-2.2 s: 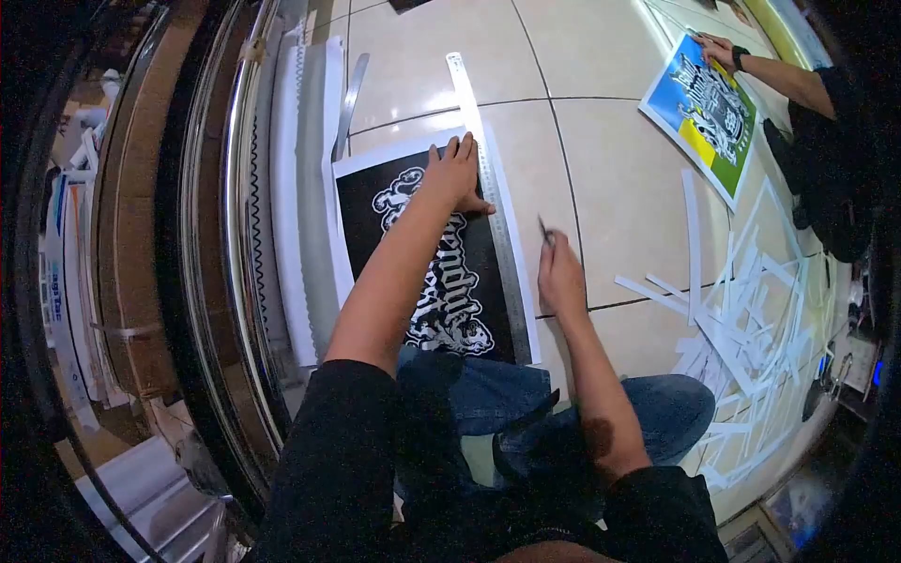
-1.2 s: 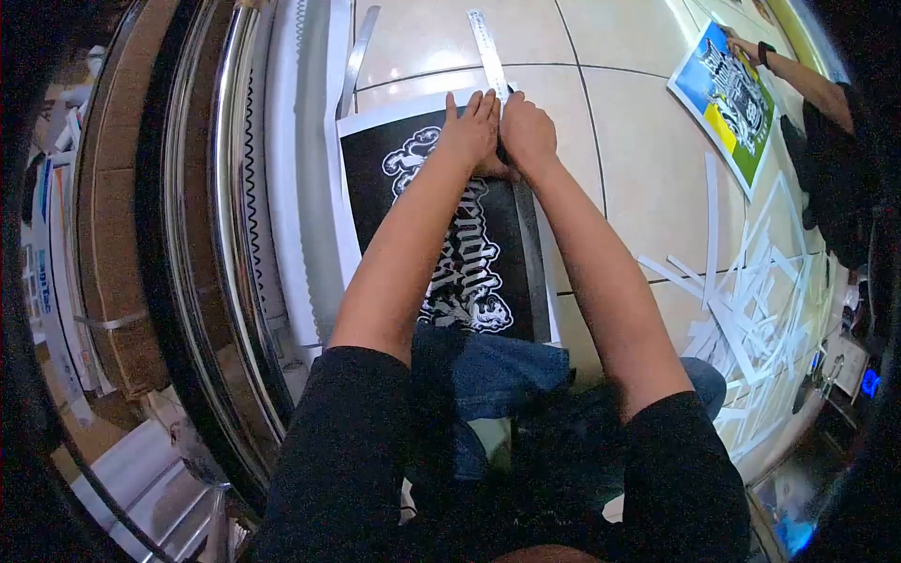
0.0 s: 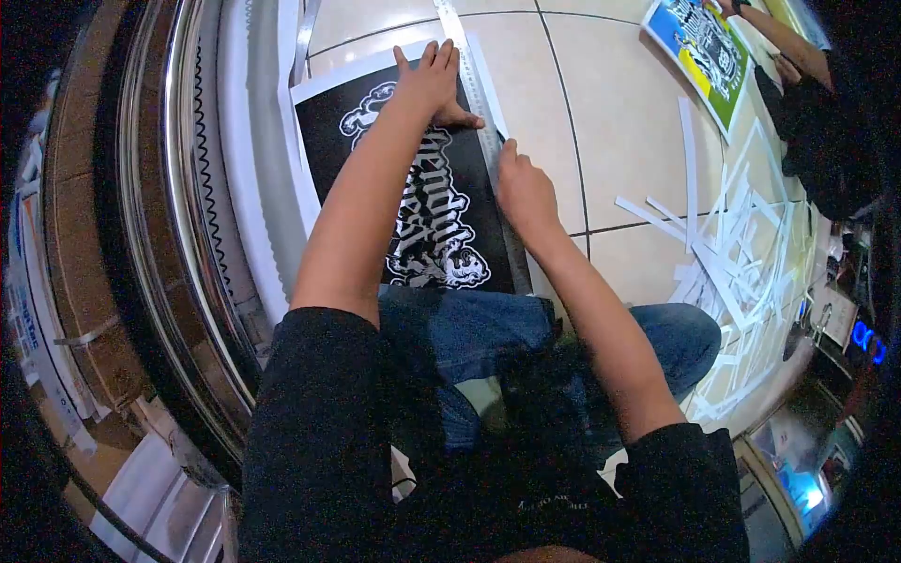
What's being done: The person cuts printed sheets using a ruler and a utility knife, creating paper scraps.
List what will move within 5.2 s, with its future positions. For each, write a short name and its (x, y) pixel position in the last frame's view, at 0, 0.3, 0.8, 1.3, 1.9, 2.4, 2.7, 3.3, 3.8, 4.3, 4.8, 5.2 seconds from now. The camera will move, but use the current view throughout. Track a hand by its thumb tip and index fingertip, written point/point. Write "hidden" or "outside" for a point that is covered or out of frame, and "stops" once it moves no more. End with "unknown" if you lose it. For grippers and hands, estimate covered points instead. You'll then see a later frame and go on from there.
black printed sheet with white lettering: (415, 186) (415, 186) (415, 179) (446, 163) (429, 155) (407, 166) (403, 163) (402, 147) (404, 148) (394, 175) stops
long steel ruler: (487, 134) (487, 134) (487, 134) (487, 134) (594, 132) (597, 118) (571, 107) (508, 120) (501, 122) (499, 128) (486, 141) (488, 160)
black utility knife: (503, 142) (515, 179) (647, 214) (594, 222) (614, 215) (617, 194) (609, 191) (553, 229) (551, 226) (545, 226) (553, 220) (551, 215)
long white paper strip: (500, 129) (500, 129) (581, 241) (651, 239) stops
right hand: (508, 169)/(514, 159) (522, 208)/(528, 184) (641, 235)/(645, 222) (562, 245)/(597, 224) (584, 240)/(611, 226) (607, 217)/(613, 210) (591, 213)/(592, 201) (541, 236)/(554, 227) (542, 230)/(544, 227) (527, 244)/(544, 239) (532, 234)/(551, 235) (522, 232)/(545, 240)

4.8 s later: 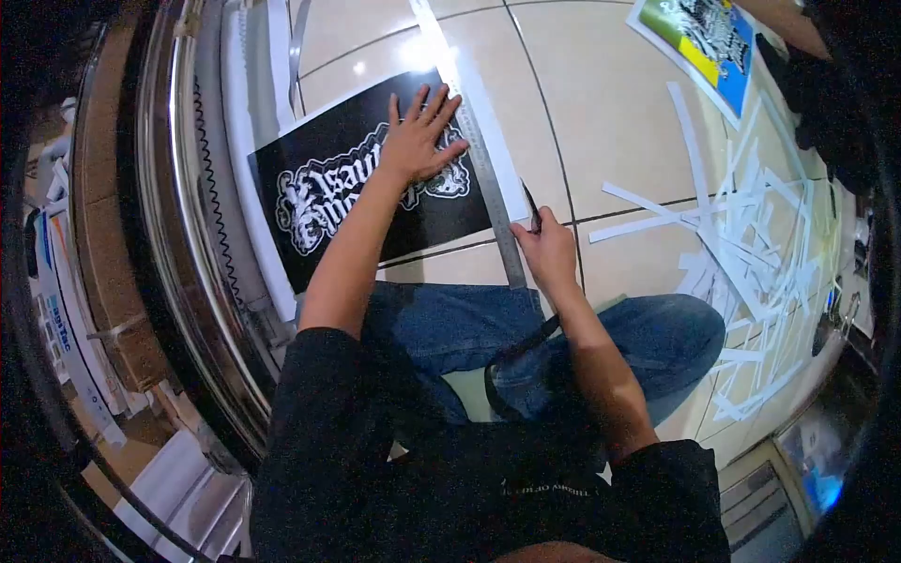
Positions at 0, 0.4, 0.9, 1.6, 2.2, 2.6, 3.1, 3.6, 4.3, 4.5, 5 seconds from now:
long steel ruler: (474, 138) (477, 155) (480, 166) (479, 165) (478, 166) (479, 165) (466, 128) (465, 124) stops
left hand: (465, 144)/(457, 97) (463, 152)/(438, 93) stops

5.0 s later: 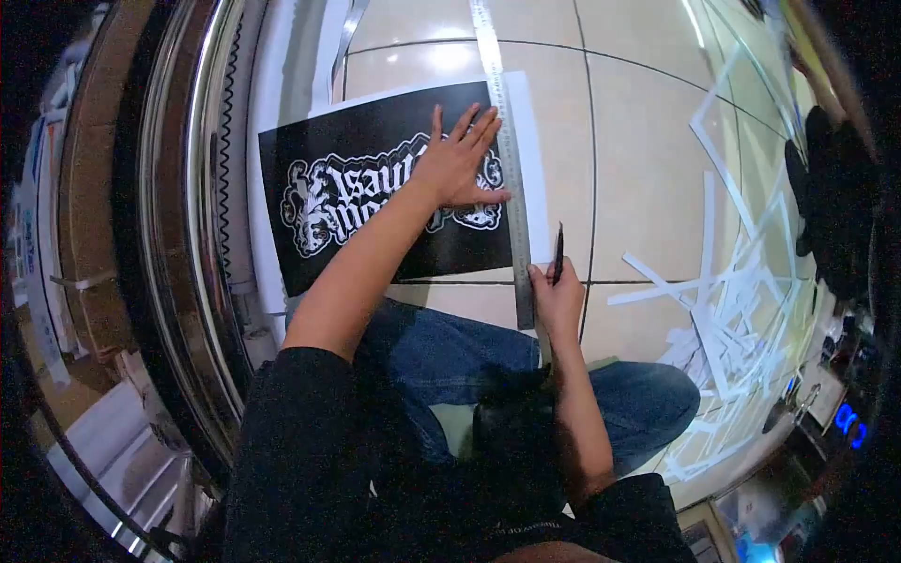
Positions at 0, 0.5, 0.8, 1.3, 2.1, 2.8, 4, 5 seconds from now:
long steel ruler: (510, 152) (511, 160) (513, 172) stops
black utility knife: (559, 256) (554, 255) (564, 238) (527, 81) (508, 87) (518, 134) (555, 278) (576, 237)
short wide white paper strip: hidden hidden hidden hidden (528, 134) (528, 134) (528, 134) (536, 174)
left hand: (506, 199)/(495, 117) (506, 237)/(497, 121) (506, 233)/(498, 122) (503, 232)/(494, 123) (500, 227)/(501, 132) (494, 186)/(497, 119) (502, 224)/(493, 119) unknown
right hand: (533, 267)/(551, 276) (532, 268)/(550, 273) (558, 248)/(566, 246) (526, 100)/(533, 101) (499, 106)/(515, 106) (515, 157)/(526, 157) (540, 298)/(561, 286) (536, 259)/(579, 228)

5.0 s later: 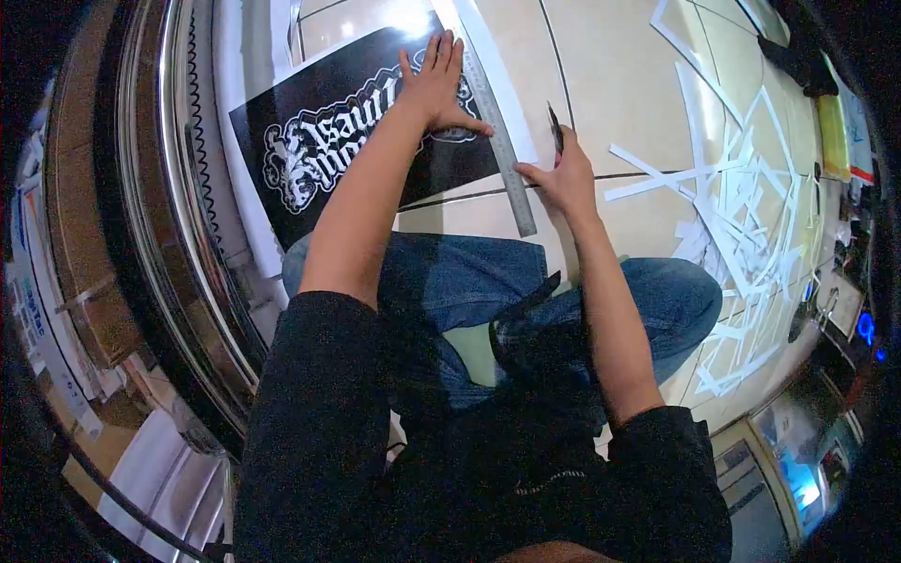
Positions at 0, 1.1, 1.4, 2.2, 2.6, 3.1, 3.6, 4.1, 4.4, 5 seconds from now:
black printed sheet with white lettering: (366, 135) (366, 135) (366, 135) (412, 88) (407, 91) (407, 100) stops
long steel ruler: (484, 96) (484, 96) (484, 96) (528, 69) (494, 74) (490, 87) (492, 104) (495, 117) stops
black utility knife: (556, 134) (620, 140) (681, 165) (596, 172) (551, 175) stops
short wide white paper strip: (503, 82) (566, 86) (702, 127) hidden hidden hidden hidden hidden hidden hidden
right hand: (520, 162)/(558, 126) (587, 152)/(620, 144) (652, 163)/(673, 168) (586, 186)/(595, 178) (544, 183)/(550, 170) (533, 184)/(546, 190) stops

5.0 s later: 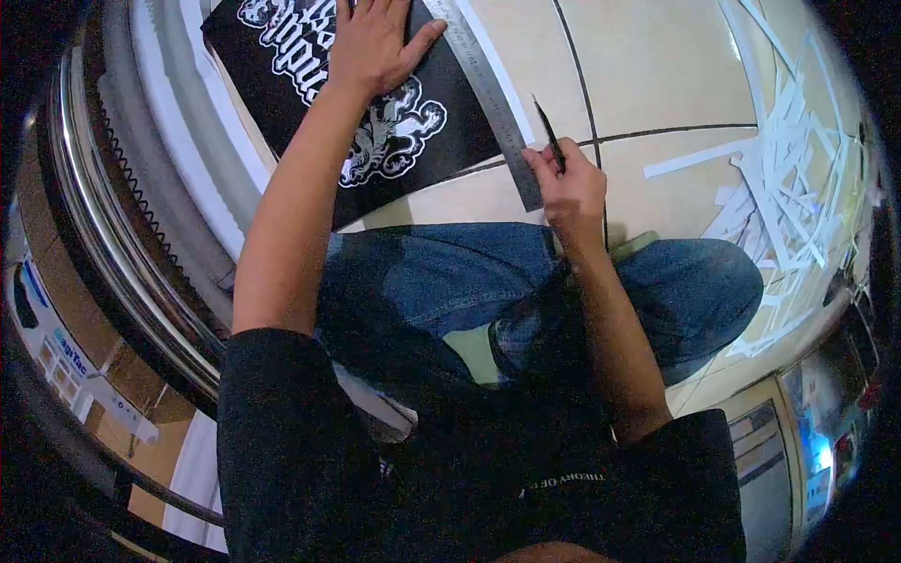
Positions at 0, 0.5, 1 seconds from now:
long steel ruler: (479, 68) (479, 67) (451, 20)

